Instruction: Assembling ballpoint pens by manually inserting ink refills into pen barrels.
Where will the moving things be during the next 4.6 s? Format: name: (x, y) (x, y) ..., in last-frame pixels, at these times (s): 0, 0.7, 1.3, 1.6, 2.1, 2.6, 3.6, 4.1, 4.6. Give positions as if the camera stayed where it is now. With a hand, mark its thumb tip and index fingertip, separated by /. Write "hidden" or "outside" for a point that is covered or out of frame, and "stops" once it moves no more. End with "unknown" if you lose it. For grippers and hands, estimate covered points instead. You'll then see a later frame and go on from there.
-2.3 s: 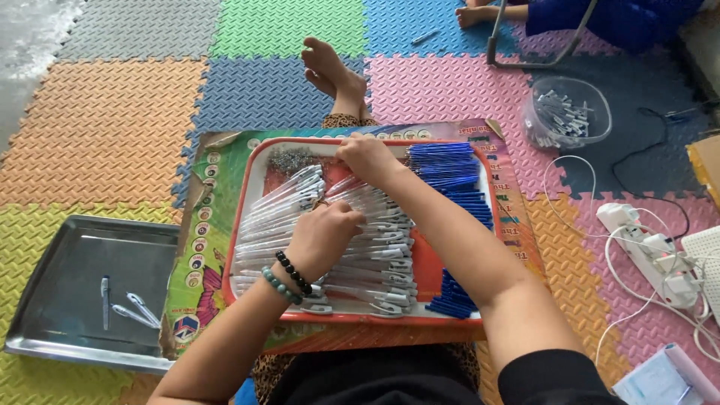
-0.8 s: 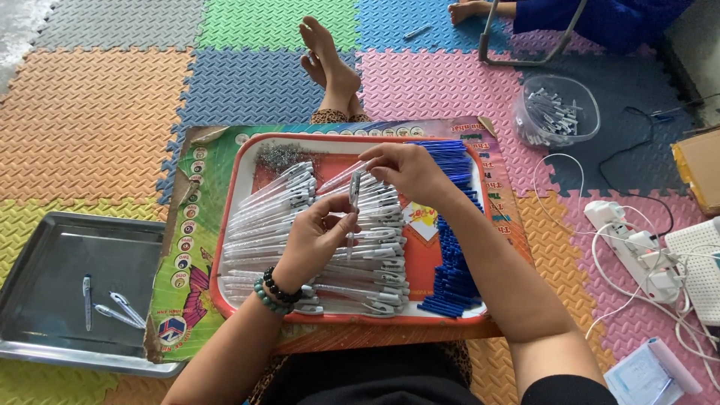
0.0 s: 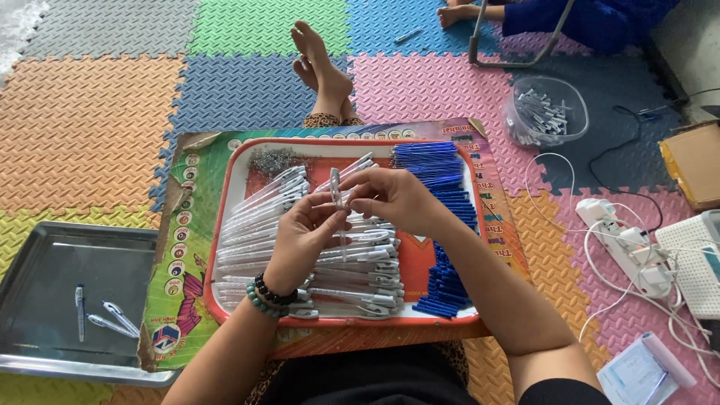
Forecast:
clear pen barrel with white clip: (338, 202) (335, 207) (332, 207) (330, 208) (335, 208) (305, 189) (358, 221) (357, 226) (360, 230)
left hand: (341, 212)/(337, 196) (342, 212)/(332, 193) (337, 212)/(328, 191) (340, 215)/(327, 191) (341, 216)/(332, 197) (313, 192)/(299, 175) (360, 233)/(360, 205) stops
right hand: (354, 206)/(341, 184) (352, 208)/(347, 190) (353, 208)/(349, 189) (351, 213)/(350, 194) (352, 208)/(355, 193) (360, 188)/(354, 176) (385, 188)/(378, 184) (429, 179)/(437, 176) (430, 176)/(440, 173)

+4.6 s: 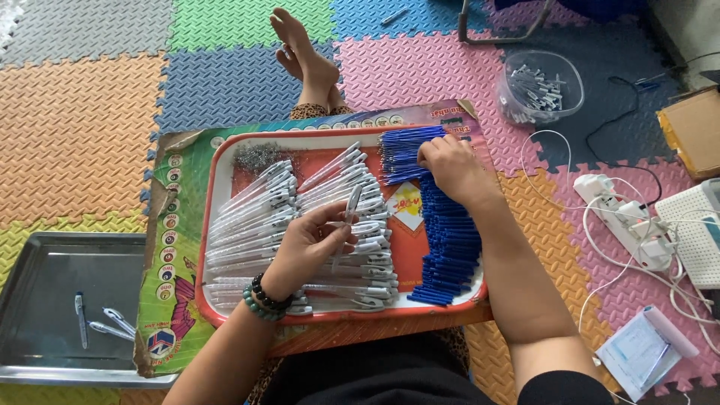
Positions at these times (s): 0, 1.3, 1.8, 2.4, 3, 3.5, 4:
clear pen barrel with white clip: (348, 223) (354, 229) (347, 236) (350, 241) (352, 242) (354, 248) (355, 252)
left hand: (346, 228)/(350, 201) (350, 238)/(355, 207) (346, 240)/(334, 182) (349, 245)/(344, 191) (352, 244)/(345, 189) (359, 252)/(354, 196) (359, 259)/(357, 200)
right hand: (418, 162)/(428, 159) (398, 178)/(389, 159) (452, 187)/(450, 182) (453, 187)/(451, 178) (450, 176)/(446, 170) (394, 194)/(389, 186) (390, 190)/(387, 187)

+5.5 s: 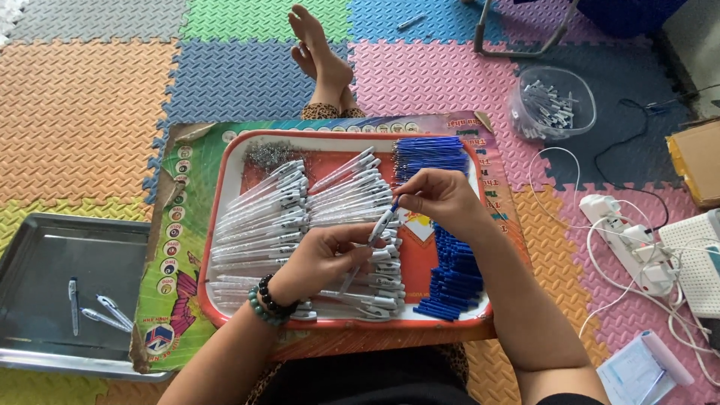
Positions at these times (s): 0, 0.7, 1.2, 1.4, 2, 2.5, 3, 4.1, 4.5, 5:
clear pen barrel with white clip: (369, 245) (367, 244) (370, 249) (369, 249) (176, 190) (134, 226) (101, 255) stops
clear pen barrel with white clip: hidden hidden hidden hidden hidden hidden hidden (348, 228) (365, 222) (374, 226)
left hand: (368, 252)/(378, 224) (367, 249)/(375, 222) (366, 254)/(378, 232) (367, 253)/(377, 226) (192, 216)/(178, 178) (97, 243)/(67, 229) (332, 265)/(338, 265) (343, 238)/(350, 218) (360, 232)/(368, 210) (365, 237)/(377, 216)
right hand: (403, 199)/(400, 193) (397, 204)/(391, 203) (398, 213)/(391, 206) (396, 211)/(390, 208) (421, 179)/(418, 170) (397, 195)/(395, 186) (331, 176)/(327, 178) (365, 173)/(367, 166) (397, 187)/(390, 183) (404, 197)/(396, 192)

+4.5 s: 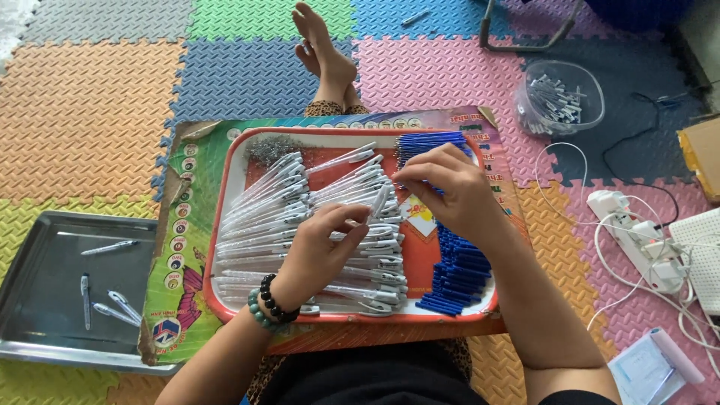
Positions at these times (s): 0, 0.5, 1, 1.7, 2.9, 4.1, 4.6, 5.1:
clear pen barrel with white clip: (370, 217) (379, 221) (361, 222) (361, 222) (374, 236) (359, 242) (368, 246) (367, 248)
blue plastic pen insert: hidden hidden hidden hidden hidden hidden (413, 191) (398, 205)
left hand: (365, 227)/(373, 205) (371, 232)/(382, 211) (356, 235)/(363, 209) (353, 234)/(359, 206) (362, 243)/(373, 216) (357, 247)/(351, 190) (365, 254)/(372, 207) (362, 258)/(376, 213)
right hand: (402, 181)/(394, 177) (409, 191)/(401, 186) (442, 165)/(444, 161) (448, 156)/(442, 157) (423, 185)/(410, 177) (474, 208)/(472, 204) (427, 190)/(423, 184) (410, 197)/(406, 194)

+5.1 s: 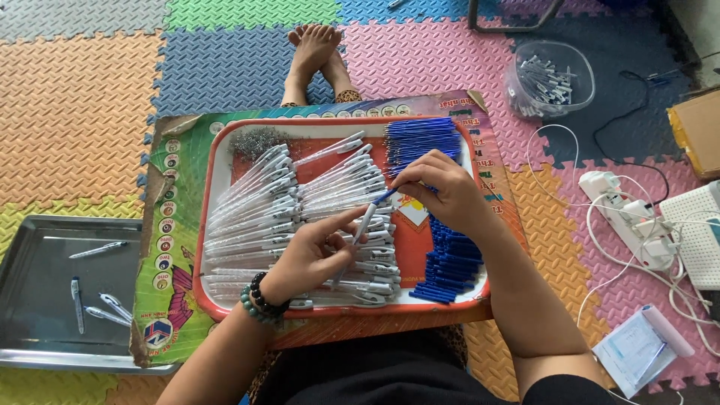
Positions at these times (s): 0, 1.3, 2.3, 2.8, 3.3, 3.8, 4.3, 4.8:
clear pen barrel with white clip: (356, 240) (361, 234) (363, 232) (365, 235) (293, 204) (74, 265) (85, 264) (85, 264)
left hand: (350, 250)/(364, 204) (354, 240)/(365, 215) (354, 242)/(364, 220) (357, 247)/(368, 224) (291, 241)/(290, 197) (77, 281)/(70, 266) (197, 205)/(206, 189) (311, 316)/(300, 232)
right hand: (397, 187)/(393, 184) (404, 180)/(398, 179) (391, 194)/(381, 201) (394, 191)/(391, 210) (415, 179)/(417, 178) (388, 198)/(384, 188) (301, 165)/(305, 166) (355, 188)/(351, 180)

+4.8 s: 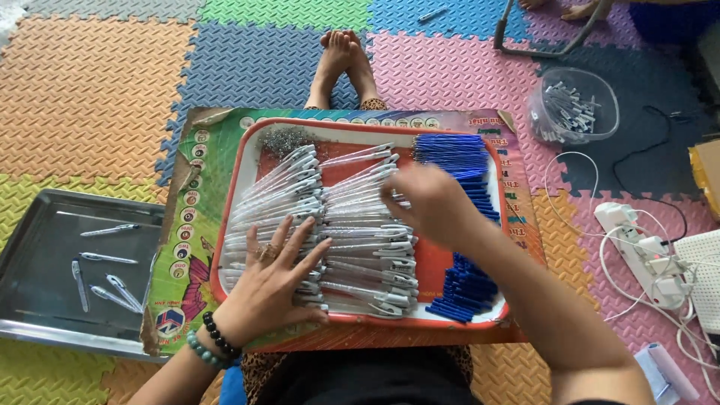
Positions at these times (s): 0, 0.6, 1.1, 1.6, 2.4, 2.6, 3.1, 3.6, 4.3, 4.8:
clump of small metal springs: (286, 139) (286, 139) (286, 139) (282, 145) hidden hidden hidden hidden (409, 132) (409, 132)
left hand: (331, 326)/(328, 240) (327, 314)/(334, 228) (372, 179)/(363, 151) (354, 180)/(337, 153) (341, 191)/(339, 176) (339, 193)/(340, 178) (333, 171)/(331, 152) (321, 212)/(323, 149) (306, 278)/(308, 204) (315, 277)/(324, 200)
right hand: (391, 202)/(390, 194) (380, 320)/(375, 310) (385, 224)/(385, 215) (270, 146)/(259, 143) (315, 157)/(315, 149) (338, 155)/(338, 149) (379, 148)/(377, 143) (377, 155)/(372, 143) (367, 279)/(348, 246) (389, 194)/(391, 190)

